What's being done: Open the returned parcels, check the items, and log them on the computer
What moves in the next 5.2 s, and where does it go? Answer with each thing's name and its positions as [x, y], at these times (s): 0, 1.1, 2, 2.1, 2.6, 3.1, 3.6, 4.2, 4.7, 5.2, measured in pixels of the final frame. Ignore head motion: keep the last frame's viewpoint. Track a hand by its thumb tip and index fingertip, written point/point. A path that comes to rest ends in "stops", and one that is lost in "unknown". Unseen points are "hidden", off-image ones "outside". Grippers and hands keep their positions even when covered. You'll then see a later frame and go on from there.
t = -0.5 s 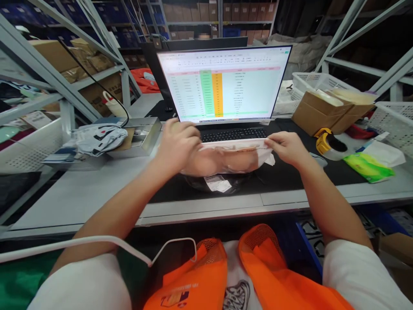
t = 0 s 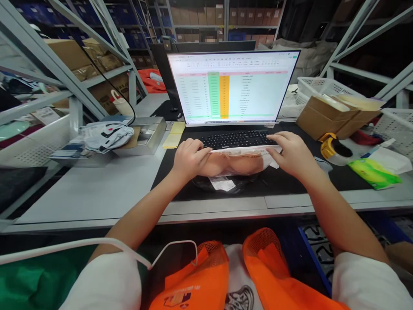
clear zip bag with beige bra: [231, 161] [223, 157] [236, 183] [236, 184] [232, 185] [237, 195] [239, 191] [238, 187] [233, 180] [233, 180]
left hand: [210, 151]/[210, 151] [210, 140]/[208, 144] [221, 185]/[226, 189] [224, 193]/[227, 193] [217, 170]/[224, 164] [226, 205]/[225, 193] [223, 192]/[224, 193] [225, 194]/[223, 188] [227, 168]/[229, 176] unknown
right hand: [266, 148]/[263, 143] [238, 142]/[236, 145] unknown

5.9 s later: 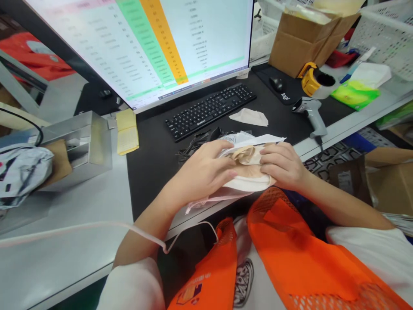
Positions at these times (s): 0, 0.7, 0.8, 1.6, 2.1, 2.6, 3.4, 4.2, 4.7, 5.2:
clear zip bag with beige bra: [240, 169] [246, 167] [245, 167] [229, 159] [205, 135] [154, 178] [169, 190] [162, 193] stops
black plastic mailer with white label: [203, 140] [203, 140] [203, 140] [203, 140] [203, 140] [203, 140] [203, 140] [203, 140] [226, 144] [226, 140]
left hand: [237, 175]/[236, 166] [239, 192]/[241, 154] [237, 185]/[238, 154] [214, 166]/[216, 151] [173, 148]/[162, 153] [98, 176]/[101, 184] [170, 201]/[158, 185] [175, 262]/[174, 259] [178, 270]/[176, 262] [235, 177]/[222, 161]
right hand: [263, 170]/[260, 175] [275, 161]/[278, 169] [277, 163]/[279, 167] [252, 151]/[254, 156] [245, 86]/[235, 90] [241, 143]/[237, 138] [245, 142]/[241, 139] [267, 218]/[264, 224] [215, 143]/[217, 146] [214, 154]/[206, 152]

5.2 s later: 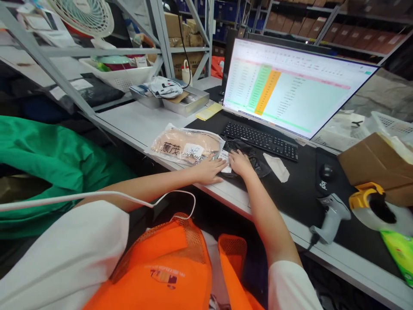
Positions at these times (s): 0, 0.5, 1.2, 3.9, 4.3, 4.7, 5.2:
smartphone: hidden hidden hidden [222, 308] [250, 303] [199, 189] [187, 212]
right hand: [229, 157]/[227, 154] [234, 148]/[237, 141] [212, 229]/[215, 223] outside/[223, 309] outside [189, 215]/[201, 218] [189, 218]/[203, 201]

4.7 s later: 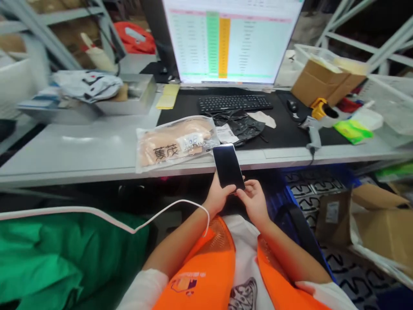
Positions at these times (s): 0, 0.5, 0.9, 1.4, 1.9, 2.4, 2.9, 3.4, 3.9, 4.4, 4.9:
smartphone: [228, 167] [232, 190] [231, 191] [235, 180] [236, 185] [237, 184] [237, 183] [233, 182] [232, 182] [229, 183] [237, 189]
left hand: [239, 185]/[230, 169] [239, 214]/[232, 188] [230, 211]/[227, 183] [229, 197]/[230, 169] [230, 201]/[234, 176] [230, 201]/[233, 175] [229, 200]/[234, 178] [226, 197]/[229, 172] [233, 195]/[229, 178] [221, 193]/[230, 173] [245, 212]/[236, 179]
right hand: [239, 189]/[245, 187] [242, 191]/[237, 174] [239, 190]/[235, 176] [244, 188]/[239, 173] [242, 189]/[239, 179] [243, 194]/[240, 177] [245, 194]/[243, 173] [243, 207]/[246, 174] [244, 207]/[246, 176] [254, 194]/[243, 189] [262, 173]/[255, 172]

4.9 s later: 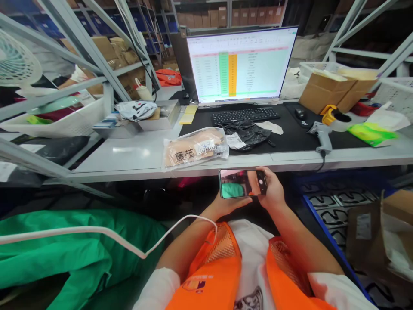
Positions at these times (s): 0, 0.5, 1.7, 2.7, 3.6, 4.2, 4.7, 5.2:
smartphone: [243, 183] [248, 147] [256, 140] [222, 149] [206, 134] [203, 141] [201, 147] [202, 148]
grey barcode scanner: [322, 136] [322, 136] [322, 136] [322, 136] [337, 125] [263, 124] [321, 123] [323, 127]
left hand: [250, 202]/[243, 176] [231, 168]/[220, 133] [231, 171]/[217, 119] [212, 155]/[224, 141] [204, 135]/[201, 130] [201, 140]/[200, 138] [201, 144]/[198, 144] [201, 145]/[198, 144]
right hand: [265, 169]/[259, 168] [273, 134]/[267, 131] [285, 132]/[281, 113] [243, 156]/[242, 147] [326, 126]/[329, 129] [257, 130]/[264, 133] [315, 122]/[319, 129] [290, 109]/[296, 105]

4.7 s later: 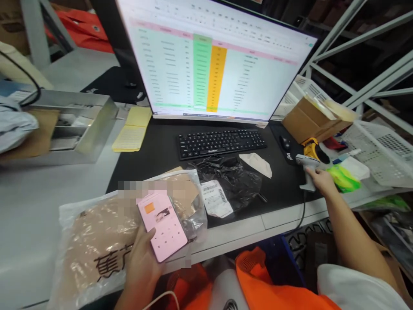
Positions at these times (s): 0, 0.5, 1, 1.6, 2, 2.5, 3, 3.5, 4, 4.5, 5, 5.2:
smartphone: [161, 224] [163, 223] [165, 222] [163, 221] [162, 221] [164, 220] [167, 218] [169, 217] [160, 189] [213, 165] [220, 175] [222, 175]
grey barcode scanner: [311, 168] [310, 170] [310, 171] [310, 171] [310, 171] [313, 175] [317, 179] [285, 186] [281, 186] [302, 168] [308, 179] [308, 179]
left hand: [160, 225]/[156, 211] [162, 224]/[155, 208] [163, 222]/[158, 207] [159, 222]/[156, 206] [159, 222]/[156, 208] [161, 221]/[160, 207] [165, 221]/[162, 205] [166, 224]/[160, 205] [159, 202]/[156, 176] [212, 178]/[211, 152] [218, 191]/[218, 167] [219, 195]/[217, 168]
right hand: [308, 169]/[310, 177] [279, 139]/[284, 133] [281, 141]/[283, 137] [281, 141]/[283, 137] [280, 140]/[282, 137] [302, 141]/[301, 140] [312, 172]/[310, 174] [283, 209]/[277, 197] [280, 201]/[275, 188] [294, 171]/[295, 169] [227, 188]/[225, 164] [226, 194]/[228, 167]

